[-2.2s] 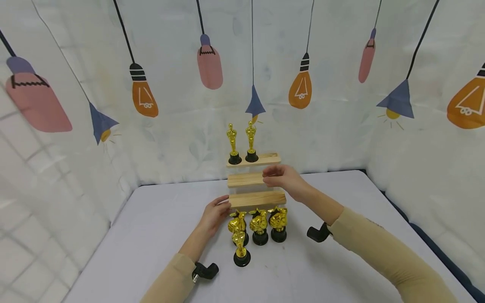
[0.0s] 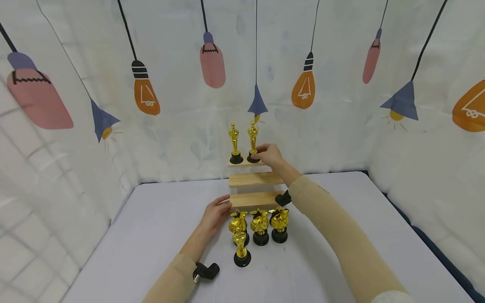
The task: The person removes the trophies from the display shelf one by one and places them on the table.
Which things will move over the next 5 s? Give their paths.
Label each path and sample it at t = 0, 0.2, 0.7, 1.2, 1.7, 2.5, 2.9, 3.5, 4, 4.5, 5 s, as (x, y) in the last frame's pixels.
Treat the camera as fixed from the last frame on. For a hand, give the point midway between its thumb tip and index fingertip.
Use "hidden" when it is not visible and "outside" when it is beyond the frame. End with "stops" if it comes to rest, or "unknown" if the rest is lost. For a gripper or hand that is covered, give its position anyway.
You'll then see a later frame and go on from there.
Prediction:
gold statuette trophy with black base: (253, 143) (253, 143) (254, 144) (255, 146) (256, 153) (260, 150) (261, 158) (264, 173) (264, 190) (265, 205) (264, 221)
right hand: (246, 152) (246, 152) (246, 153) (247, 156) (249, 162) (252, 160) (253, 170) (254, 187) (255, 205) (256, 220) (256, 234)

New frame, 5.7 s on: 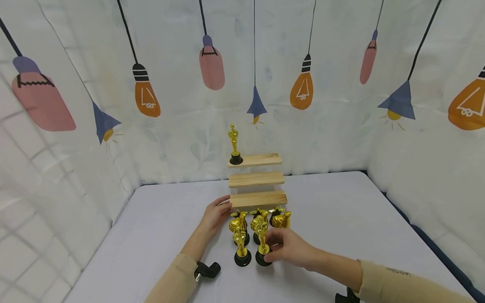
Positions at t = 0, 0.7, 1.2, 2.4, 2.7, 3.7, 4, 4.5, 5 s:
right hand: (257, 255) (257, 261) (256, 258) (261, 258) (265, 255) (262, 212) (257, 200) (250, 177) (247, 164)

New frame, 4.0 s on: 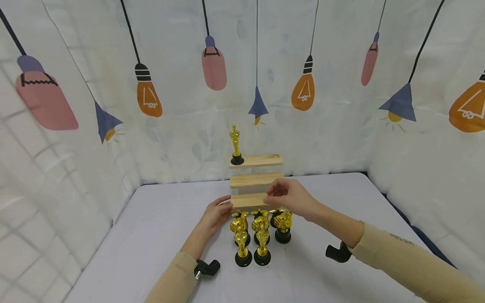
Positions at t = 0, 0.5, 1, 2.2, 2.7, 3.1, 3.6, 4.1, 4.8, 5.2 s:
gold statuette trophy with black base: (236, 145) (236, 145) (236, 145) (236, 145) (236, 145) (236, 145) (236, 146) (237, 143) (241, 141) (247, 139)
right hand: (259, 200) (251, 178) (248, 165) (234, 152) (228, 154) (228, 155) (228, 155) (229, 153) (233, 151) (239, 149)

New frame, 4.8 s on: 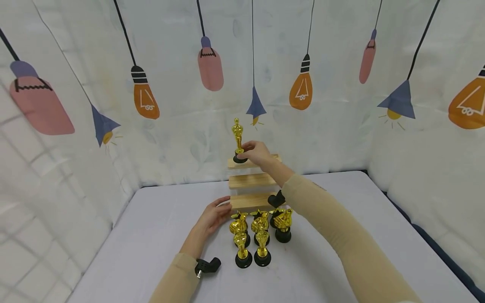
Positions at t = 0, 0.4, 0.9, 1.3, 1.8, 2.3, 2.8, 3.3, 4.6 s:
gold statuette trophy with black base: (239, 141) (244, 140) (252, 142) (261, 153) (266, 170) (276, 182) (284, 201) (286, 220) (285, 242)
right hand: (230, 151) (236, 150) (244, 153) (253, 164) (261, 182) (268, 196) (273, 214) (277, 230) (279, 254)

